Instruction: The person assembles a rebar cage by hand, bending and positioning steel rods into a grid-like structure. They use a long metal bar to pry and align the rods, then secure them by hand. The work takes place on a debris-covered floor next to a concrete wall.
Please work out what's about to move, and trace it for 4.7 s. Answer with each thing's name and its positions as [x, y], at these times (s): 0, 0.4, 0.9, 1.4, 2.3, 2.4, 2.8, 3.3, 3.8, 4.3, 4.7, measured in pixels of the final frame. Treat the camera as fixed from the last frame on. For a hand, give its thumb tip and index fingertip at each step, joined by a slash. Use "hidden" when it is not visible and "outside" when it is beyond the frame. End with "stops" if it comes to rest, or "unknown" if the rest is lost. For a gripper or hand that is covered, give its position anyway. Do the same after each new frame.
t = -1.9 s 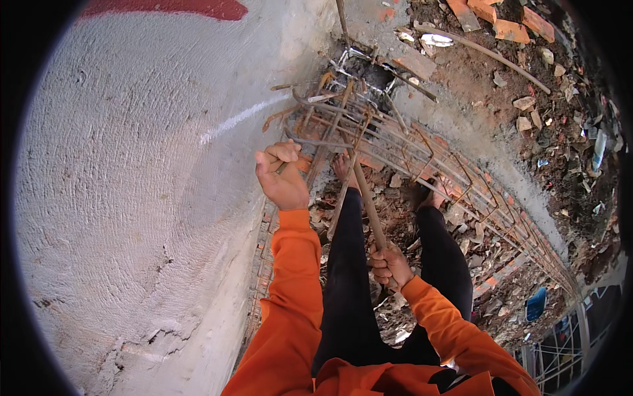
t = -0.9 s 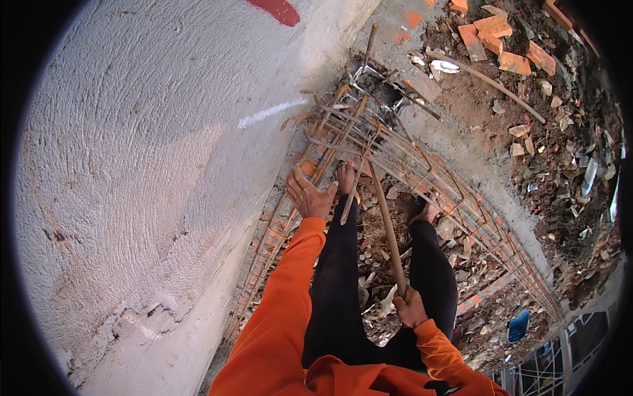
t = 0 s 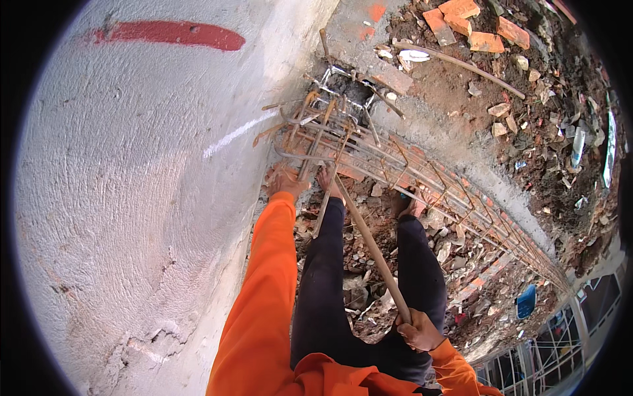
long metal rebar-bending bar: [374, 249] [446, 274] [475, 195] [407, 137] [414, 156] [414, 157] [410, 154] [398, 149] [371, 136] [353, 120] [377, 131]
left hand: [307, 179]/[278, 166] [298, 274]/[280, 270] [343, 287]/[344, 287] [345, 281]/[345, 279] [450, 204]/[454, 183] [449, 204]/[455, 184] [439, 197]/[448, 182] [457, 204]/[421, 186] [425, 183]/[406, 177] [385, 177]/[374, 169] [361, 199]/[384, 175]
right hand: [400, 326]/[400, 325] [501, 342]/[504, 333] [517, 247]/[525, 246] [450, 170]/[464, 175] [434, 176]/[444, 187] [436, 176]/[447, 188] [433, 170]/[440, 181] [432, 162]/[425, 169] [398, 164]/[392, 162] [354, 150]/[368, 155] [386, 140]/[389, 146]

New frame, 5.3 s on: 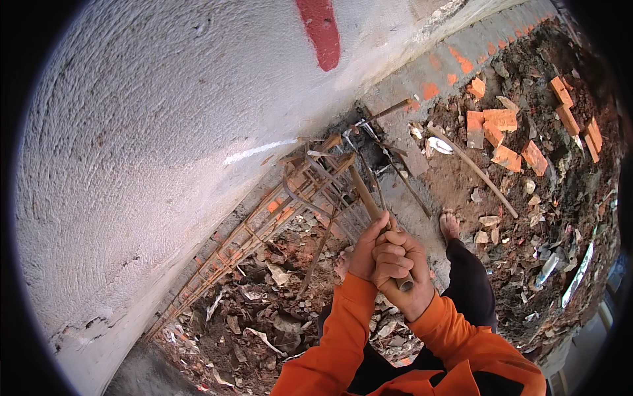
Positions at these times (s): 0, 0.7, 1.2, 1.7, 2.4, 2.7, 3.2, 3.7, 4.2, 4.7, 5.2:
long metal rebar-bending bar: [374, 213] [371, 214] [380, 230] [357, 216] [330, 221] [346, 223] [357, 227] [358, 246] [389, 231] stops
left hand: [384, 215]/[392, 224] [375, 231]/[385, 234] [390, 237]/[398, 238] [401, 241]/[384, 236] [382, 195]/[370, 209] [400, 204]/[389, 213] [403, 202]/[392, 215] [366, 246]/[348, 222] [277, 140]/[286, 131] [309, 158]/[322, 180] [320, 172]/[333, 190]
right hand: [392, 233]/[397, 236] [385, 240]/[388, 250] [424, 280]/[418, 280] [389, 297]/[397, 291] [326, 240]/[346, 255] [368, 234]/[383, 255] [375, 237]/[389, 256] [370, 249]/[371, 242] [349, 262]/[358, 264] [344, 262]/[354, 264] [354, 277]/[363, 275]

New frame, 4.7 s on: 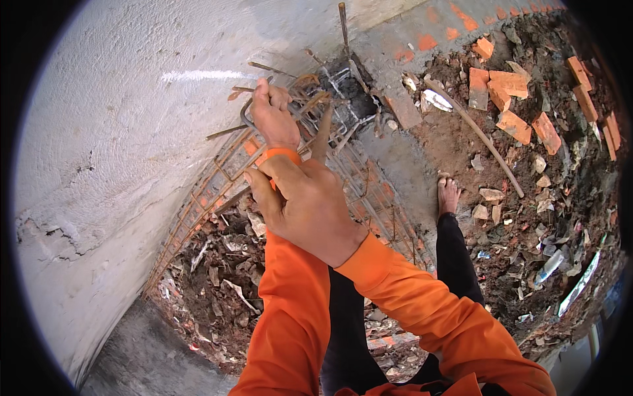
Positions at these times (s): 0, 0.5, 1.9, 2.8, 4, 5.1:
long metal rebar-bending bar: [320, 147] [323, 148] [313, 150] [328, 174] [350, 391] [392, 392]
left hand: [257, 82]/[270, 105] [266, 94]/[281, 114] [315, 166]/[331, 165] [335, 196]/[339, 201] outside [314, 365]/[321, 365]
right hand: [255, 175]/[267, 179] [272, 199]/[282, 198] [288, 180]/[301, 200] [316, 246]/[324, 240] outside [371, 379]/[371, 389]

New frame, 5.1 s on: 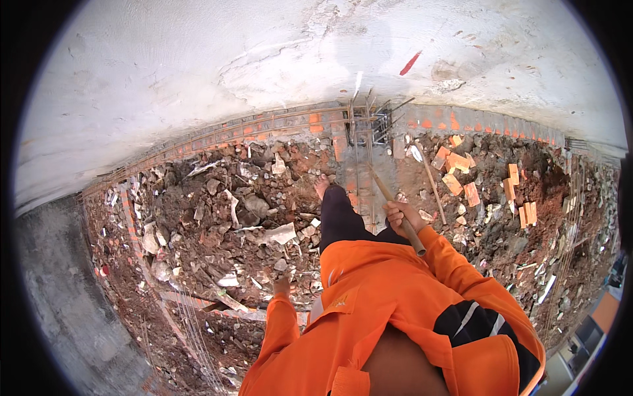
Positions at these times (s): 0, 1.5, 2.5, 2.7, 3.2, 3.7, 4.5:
long metal rebar-bending bar: [398, 211] [377, 243] [349, 230] [346, 232] [345, 222] [339, 204] [346, 197]
left hand: [285, 274]/[289, 277] [309, 149]/[305, 150] [318, 132]/[318, 110] [317, 132]/[317, 113] [318, 130]/[317, 111] [325, 106]/[322, 103] [368, 98]/[363, 96]
right hand: [391, 201]/[390, 206] [359, 265]/[363, 269] [327, 250]/[327, 250] [317, 250]/[319, 253] [318, 237]/[317, 238] [309, 220]/[309, 224] [319, 215]/[317, 220]

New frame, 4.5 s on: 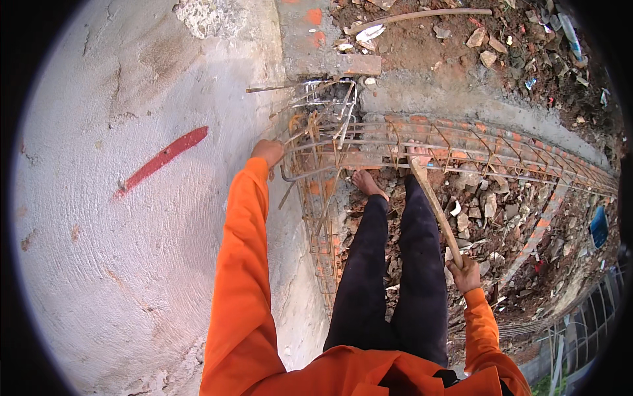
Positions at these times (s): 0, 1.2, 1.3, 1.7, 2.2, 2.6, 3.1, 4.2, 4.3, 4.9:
long metal rebar-bending bar: [440, 216] [492, 173] [505, 154] [490, 47] outside outside outside hidden hidden hidden
long rebar cage with hooked ends: [470, 150] [470, 150] [470, 150] [470, 150] [470, 150] [470, 150] [470, 150] [408, 159] [410, 158] [405, 155]
left hand: [281, 147]/[279, 152] [294, 205]/[290, 196] [308, 230]/[305, 221] [347, 259]/[348, 257] [459, 293]/[459, 292] [469, 190]/[466, 191] [412, 130]/[402, 139] [362, 145]/[369, 151] stops
right hand: [450, 264]/[455, 265] [513, 232]/[526, 236] [531, 218]/[545, 218] [544, 107]/[557, 107] outside outside [296, 61]/[305, 72] [298, 104]/[305, 105] [299, 100]/[306, 100] [303, 76]/[311, 79]

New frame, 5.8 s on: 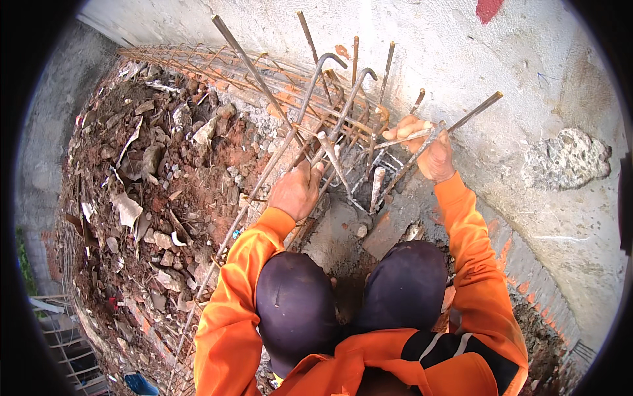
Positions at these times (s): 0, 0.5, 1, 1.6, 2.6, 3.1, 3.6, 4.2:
long rebar cage with hooked ends: [272, 213] [269, 214] [271, 196] [265, 209] [269, 213] stops
left hand: [319, 169]/[305, 176] [321, 172]/[309, 181] [327, 172]/[314, 183] [321, 170]/[317, 180] [254, 115]/[249, 102] outside/[265, 41] [251, 160]/[242, 148] outside
right hand: [437, 126]/[400, 137] [427, 81]/[372, 101] [385, 64]/[357, 83] [431, 118]/[396, 115] [398, 121]/[397, 122] [379, 125]/[381, 127] [454, 224]/[444, 224] outside

